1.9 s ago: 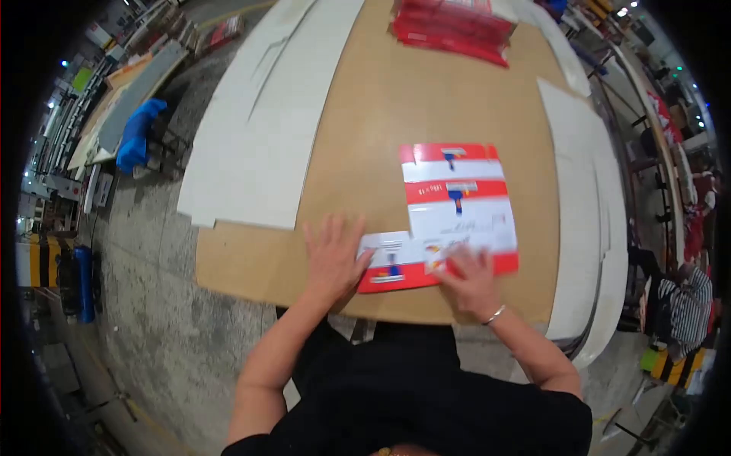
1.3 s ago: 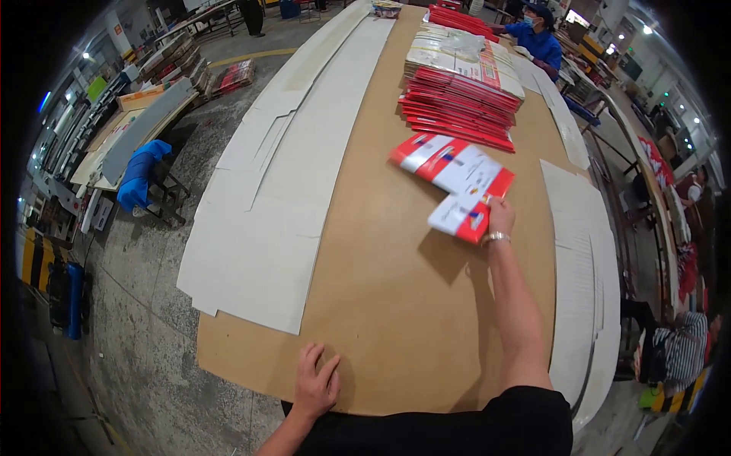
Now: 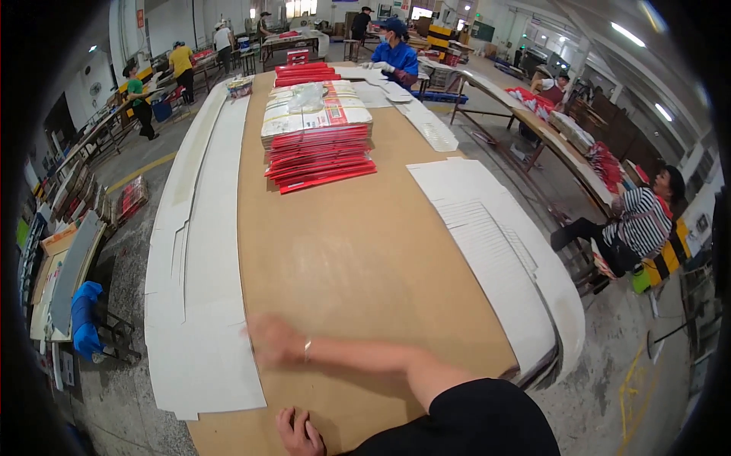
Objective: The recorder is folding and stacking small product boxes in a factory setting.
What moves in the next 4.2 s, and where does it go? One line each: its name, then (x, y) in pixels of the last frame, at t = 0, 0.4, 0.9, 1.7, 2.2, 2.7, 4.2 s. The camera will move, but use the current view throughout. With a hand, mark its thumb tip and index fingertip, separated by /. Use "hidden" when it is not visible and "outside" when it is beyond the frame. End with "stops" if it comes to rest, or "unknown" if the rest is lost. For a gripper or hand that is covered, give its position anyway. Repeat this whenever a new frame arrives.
red and white cardboard box: (217, 313) (209, 351) (206, 410) (394, 409) (411, 411) (416, 412) (433, 409)
left hand: (309, 427)/(307, 418) (302, 423)/(297, 413) (308, 433)/(308, 426) (342, 406)/(328, 383) (385, 406)/(359, 386) (375, 447)/(381, 420) (411, 436)/(420, 411)
right hand: (258, 359)/(244, 330) (235, 412)/(209, 383) (287, 381)/(274, 374) (433, 360)/(428, 366) (440, 413)/(422, 406) (457, 403)/(443, 397) (423, 412)/(416, 419)

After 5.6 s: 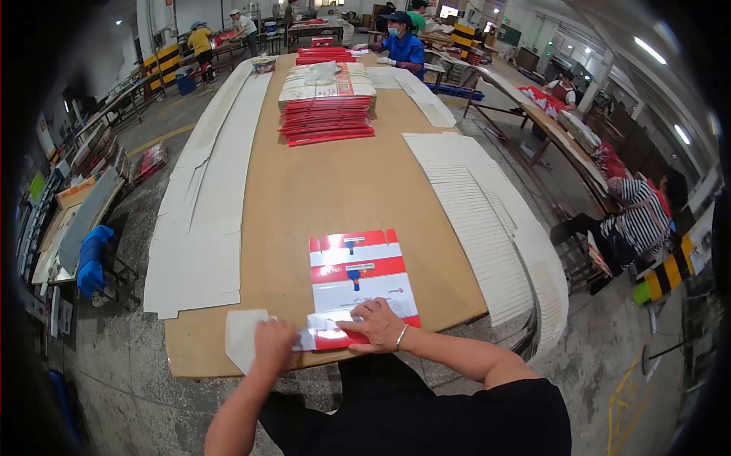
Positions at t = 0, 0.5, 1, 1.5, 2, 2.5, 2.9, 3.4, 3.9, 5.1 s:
red and white cardboard box: (356, 294) (349, 301) (328, 309) (328, 310) (333, 250) (325, 174) (321, 143) (324, 140) (278, 144) hidden
red and white cardboard box: hidden hidden hidden hidden hidden (212, 223) (212, 223) (212, 223) (202, 227) (278, 333)
left hand: (298, 341)/(288, 338) (258, 384)/(266, 356) (276, 340)/(264, 322) (315, 348)/(311, 323) (293, 320)/(285, 301) (282, 334)/(274, 314) (286, 342)/(283, 322) (292, 334)/(288, 315) (257, 311)/(254, 296) (312, 342)/(291, 304)
right hand: (354, 349)/(342, 326) (359, 351)/(345, 324) (364, 349)/(344, 333) (365, 354)/(343, 347) (379, 296)/(370, 278) (365, 186)/(363, 181) (323, 149)/(338, 145) (332, 151)/(338, 146) (237, 300)/(219, 273) (384, 280)/(371, 278)

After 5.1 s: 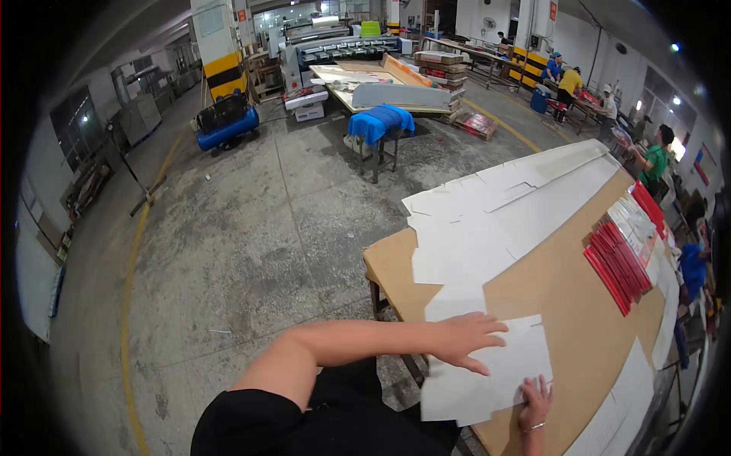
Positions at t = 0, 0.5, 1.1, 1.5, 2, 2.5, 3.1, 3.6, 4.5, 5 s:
red and white cardboard box: (474, 348) (492, 380) (488, 383) (499, 392) (501, 409) (511, 367) (504, 374) (518, 381) (516, 385) (528, 376)
left hand: (481, 379)/(501, 348) (440, 420)/(479, 395) (472, 409)/(485, 401) (461, 386)/(483, 377) (457, 425)/(483, 418) (414, 403)/(437, 382) (426, 359)/(452, 349) (442, 353)/(447, 338) (446, 323)/(444, 302) (446, 372)/(470, 359)
right hand: (521, 402)/(520, 391) outside/(494, 437) (501, 419)/(521, 409) (473, 416)/(481, 406) (475, 434)/(467, 433) (468, 400)/(478, 379) (455, 396)/(471, 375) (469, 408)/(484, 389) (464, 413)/(479, 392) (462, 406)/(462, 388)

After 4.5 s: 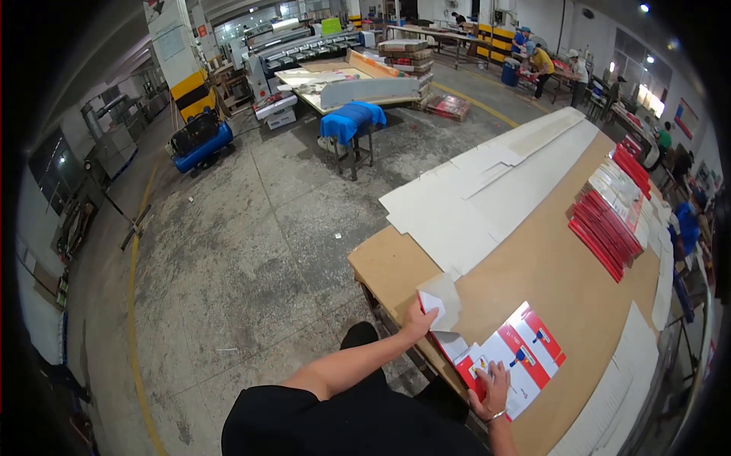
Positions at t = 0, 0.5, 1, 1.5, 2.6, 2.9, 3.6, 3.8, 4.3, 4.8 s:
red and white cardboard box: (508, 367) (519, 357) (519, 362) (554, 327) (593, 253) (597, 255) (598, 252) hidden hidden hidden
red and white cardboard box: hidden hidden hidden hidden (496, 218) (496, 218) (494, 223) (483, 222) (464, 325) (481, 344)
left hand: (439, 313)/(434, 292) (445, 359)/(466, 344) (455, 367)/(472, 353) (472, 345)/(481, 329) (451, 348)/(465, 338) (452, 348)/(465, 338) (458, 341)/(471, 331) (461, 338)/(474, 329) (492, 340)/(497, 321) (471, 372)/(486, 343)
right hand: (469, 396)/(480, 374) (466, 390)/(462, 372) (459, 397)/(464, 378) (549, 370)/(556, 359) (574, 256)/(590, 262) (575, 249)/(589, 257) (432, 272)/(440, 247) (446, 266)/(445, 247) (526, 369)/(523, 357) (486, 405)/(488, 391)

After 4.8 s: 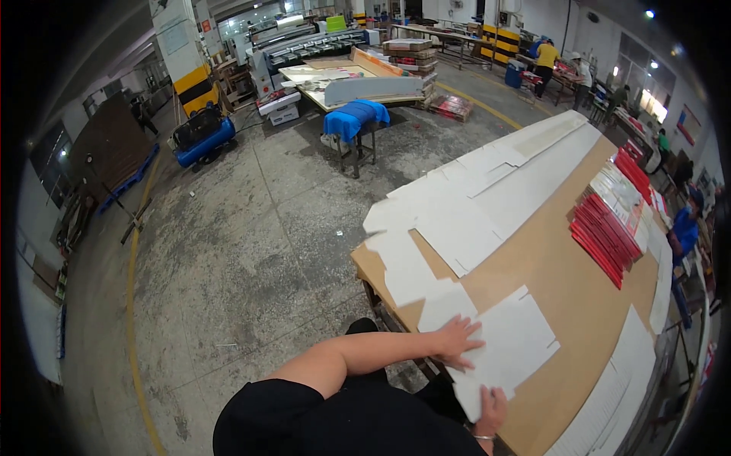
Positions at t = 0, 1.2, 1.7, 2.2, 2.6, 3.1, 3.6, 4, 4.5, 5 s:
red and white cardboard box: (480, 342) (495, 374) (506, 400) (495, 346) (493, 344) (497, 351) (504, 340) (508, 335) (518, 322) (535, 346)
left hand: (469, 370)/(484, 341) (464, 365)/(481, 359) (460, 410)/(484, 406) (430, 404)/(437, 384) (417, 358)/(443, 325) (420, 359)/(449, 329) (429, 367)/(453, 324) (439, 368)/(457, 323) (442, 364)/(466, 328) (474, 357)/(487, 344)
right hand: (484, 403)/(486, 389) (473, 401)/(481, 390) (474, 413)/(462, 415) (472, 390)/(475, 368) (452, 372)/(468, 348) (456, 374)/(473, 351) (465, 365)/(480, 344) (472, 360)/(484, 340) (492, 360)/(501, 337) (504, 380)/(516, 355)

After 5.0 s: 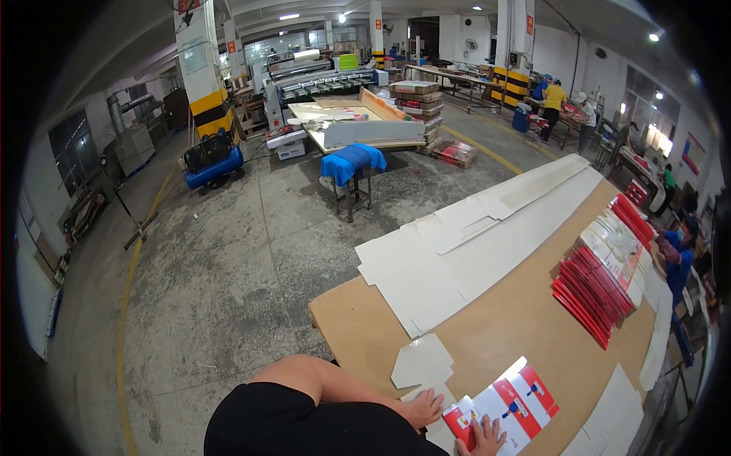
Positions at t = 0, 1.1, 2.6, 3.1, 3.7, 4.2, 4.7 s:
red and white cardboard box: (493, 413) (498, 434) (514, 413) (510, 423) (504, 419) stops
left hand: (428, 417)/(443, 406) (416, 432)/(445, 409) (435, 403)/(455, 394) (441, 387)/(443, 385) (452, 354)/(446, 322) (451, 401)/(474, 393) (454, 403)/(473, 394)
right hand: (458, 442)/(474, 419) outside/(477, 442) (471, 439)/(495, 419) (470, 439)/(492, 424) (457, 434)/(482, 416) (458, 436)/(461, 418) (456, 433)/(461, 417)

